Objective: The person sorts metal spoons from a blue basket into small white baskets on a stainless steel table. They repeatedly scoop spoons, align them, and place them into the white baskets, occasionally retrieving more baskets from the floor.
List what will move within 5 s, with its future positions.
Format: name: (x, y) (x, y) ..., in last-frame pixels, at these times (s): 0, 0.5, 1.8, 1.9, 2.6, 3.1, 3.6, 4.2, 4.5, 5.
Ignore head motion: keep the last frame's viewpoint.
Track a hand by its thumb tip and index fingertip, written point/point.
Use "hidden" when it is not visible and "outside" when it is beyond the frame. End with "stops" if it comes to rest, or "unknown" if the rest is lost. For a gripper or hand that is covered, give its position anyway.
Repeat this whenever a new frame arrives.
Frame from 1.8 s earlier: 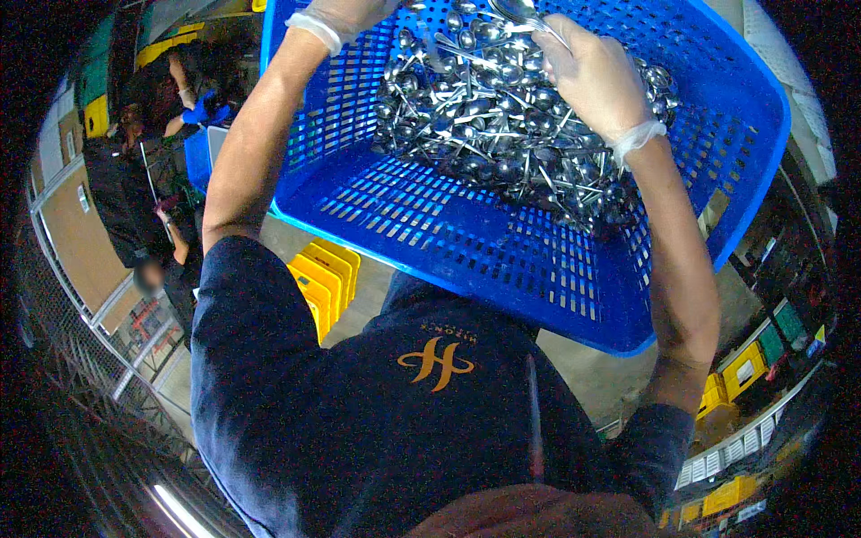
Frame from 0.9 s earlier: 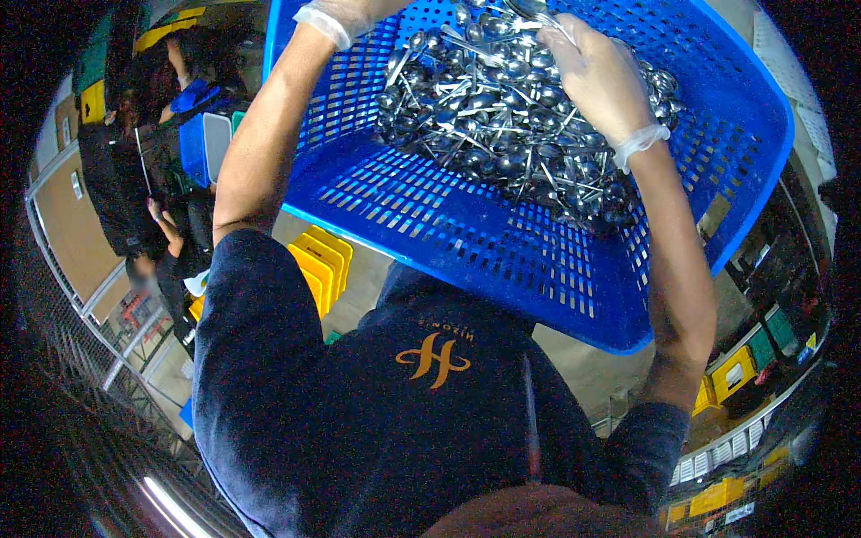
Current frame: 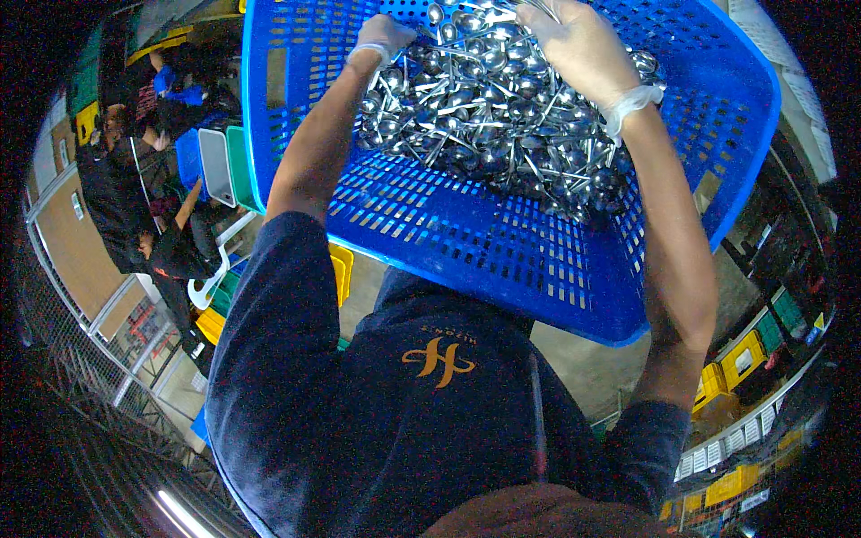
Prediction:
stack of metal spoons: (548, 9) (528, 6) outside outside (515, 10) (540, 9) (534, 9) (521, 18) (559, 27) (558, 42)
left hand: (413, 33)/(395, 35) outside (450, 30)/(449, 24) (451, 29)/(451, 24) (410, 6)/outside (403, 62)/(408, 54) (410, 48)/(413, 41) (511, 24)/(521, 4) (396, 70)/(387, 64) (387, 71)/(373, 70)
right hand: (526, 8)/(541, 24) (507, 11)/(511, 30) outside/(537, 20) outside/(539, 15) (519, 21)/(529, 33) (548, 24)/(559, 28) (550, 29)/(559, 30) (507, 5)/(495, 12) outside/(533, 10) (510, 1)/(521, 26)

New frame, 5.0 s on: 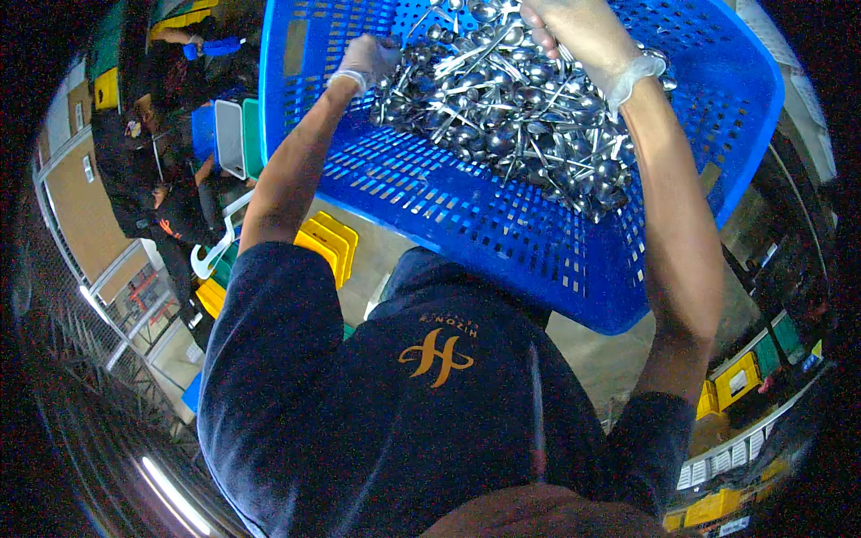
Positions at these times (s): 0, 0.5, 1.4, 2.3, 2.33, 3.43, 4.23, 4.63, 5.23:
stack of metal spoons: (558, 24) (528, 27) (542, 11) (561, 39) (557, 37) (543, 38) (544, 34) (512, 35) (517, 53)
left hand: (399, 54)/(387, 53) (498, 77)/(494, 65) (424, 45)/(421, 37) (411, 43)/(414, 34) (404, 37)/(408, 28) (387, 74)/(388, 69) (388, 72)/(392, 68) (395, 11)/(392, 13) (383, 75)/(389, 69)
right hand: outside/(522, 8) outside/(501, 7) outside/(514, 16) outside/(526, 0) outside/(523, 5) (501, 6)/(497, 5) outside (488, 35)/(491, 42) (473, 28)/(474, 26)

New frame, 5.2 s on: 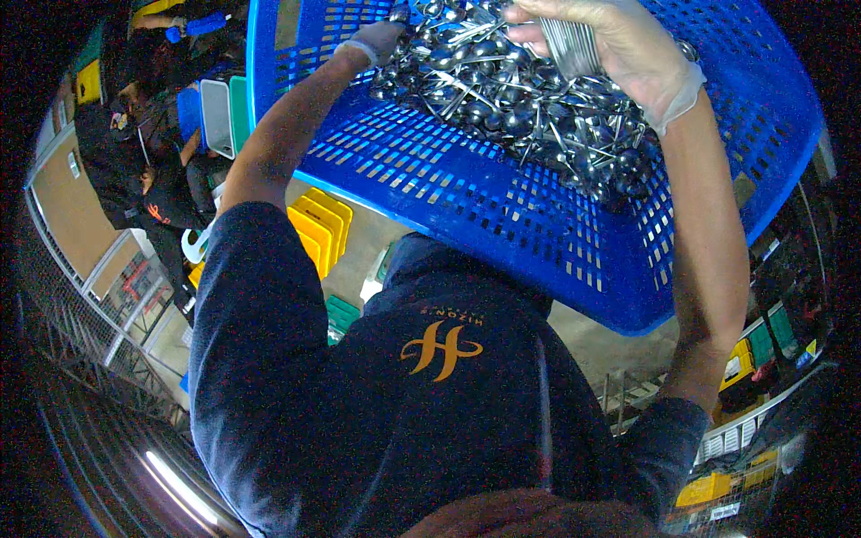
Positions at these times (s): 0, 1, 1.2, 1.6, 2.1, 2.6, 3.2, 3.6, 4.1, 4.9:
stack of metal spoons: (569, 35) (579, 26) (576, 21) (569, 17) (542, 16) (533, 33) (561, 16) (498, 33) (540, 215) (722, 350)
left hand: (388, 42)/(395, 36) (405, 50)/(399, 48) (408, 57)/(400, 53) (445, 27)/(438, 25) (468, 35)/(483, 33) outside/(487, 7) (390, 64)/(385, 60) (407, 62)/(401, 64) (561, 166)/(558, 96) (760, 339)/(779, 297)
right hand: outside outside outside outside (514, 32)/(517, 19) (504, 45)/(503, 39) outside (490, 64)/(494, 45) (497, 220)/(492, 197) (705, 362)/(697, 336)

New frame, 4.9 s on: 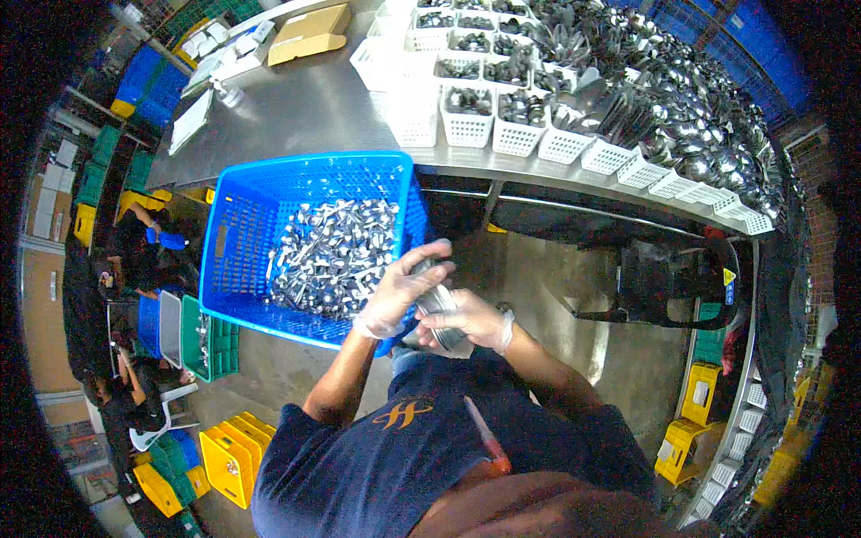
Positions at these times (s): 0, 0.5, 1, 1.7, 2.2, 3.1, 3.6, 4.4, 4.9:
stack of metal spoons: (439, 304) (530, 275) (535, 174) (437, 69) (433, 71) (428, 69) stops
left hand: (442, 269)/(444, 245) (536, 242)/(538, 226) (544, 154)/(544, 145) (420, 50)/(414, 44) (416, 53)/(411, 47) (413, 54)/(408, 48) (411, 57)/(407, 52) (418, 58)/(415, 51) (418, 56)/(414, 50)
right hand: (425, 316)/(418, 313) (522, 280)/(505, 284) (529, 188)/(517, 197) (522, 129)/(520, 115) (528, 130)/(530, 128) (529, 129)/(535, 132) (528, 49)/(531, 49) (512, 47)/(517, 49) (529, 23)/(534, 31)

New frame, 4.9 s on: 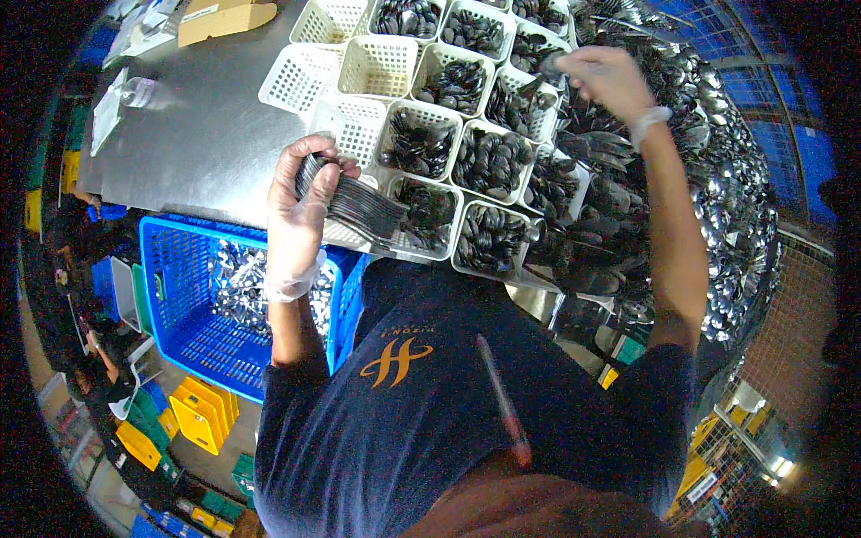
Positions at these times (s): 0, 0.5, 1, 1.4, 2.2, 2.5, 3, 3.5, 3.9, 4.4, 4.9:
stack of metal spoons: (350, 199) (343, 203) (332, 206) (328, 209) (344, 208) (339, 192) (354, 56) (374, 60) (387, 63) (378, 69) (378, 69)
left hand: (337, 168)/(333, 146) (324, 171)/(324, 150) (316, 176)/(310, 152) (312, 176)/(306, 158) (327, 177)/(323, 157) (322, 157)/(319, 140) (350, 21)/(350, 1) (395, 46)/(401, 35) (389, 49)/(397, 35) (275, 103)/(257, 78) (269, 363)/(243, 380)
right hand: (558, 67)/(560, 73) (524, 147)/(530, 139) (558, 142)/(569, 140) (555, 145)/(566, 150) (503, 171)/(524, 166) (528, 214)/(540, 187) (593, 280)/(596, 260) (584, 281)/(587, 263) (575, 277)/(578, 260) (539, 295)/(546, 268) (536, 326)/(523, 311)

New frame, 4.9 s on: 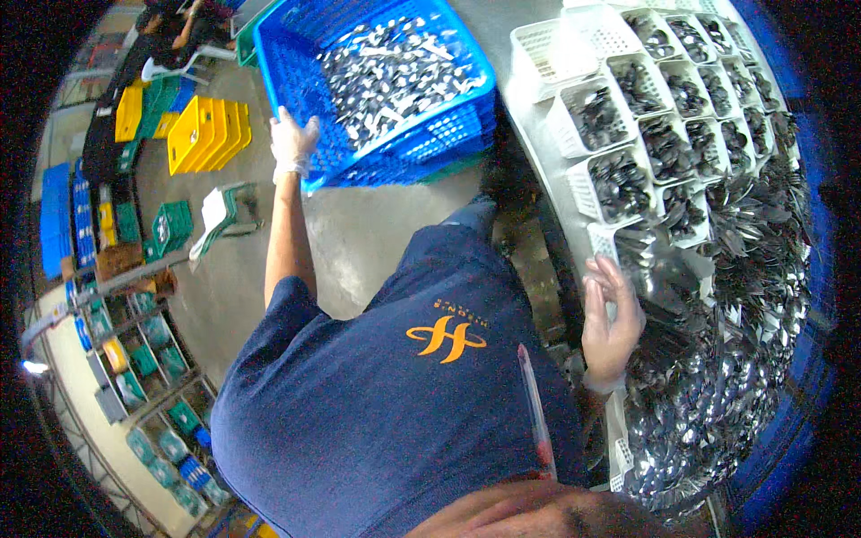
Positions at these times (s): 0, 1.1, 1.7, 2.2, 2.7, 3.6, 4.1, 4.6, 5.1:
small bunch of metal spoons: hidden hidden hidden hidden hidden (421, 73) (412, 49) stops
left hand: (318, 115)/(283, 105) (277, 102)/(283, 95) (358, 40)/(361, 39) (366, 40)/(367, 40) (372, 31)/(378, 34) (367, 29)/(372, 30) (394, 43)/(398, 42) (369, 64)/(373, 62) (374, 43)/(391, 40)
right hand: (592, 283)/(598, 256) (332, 131)/(339, 122) (373, 36)/(379, 37) (376, 62)/(388, 63) (365, 47)/(389, 42) (413, 72)/(427, 75) (403, 49)/(412, 54) (407, 53)/(415, 63) (409, 54)/(418, 59)

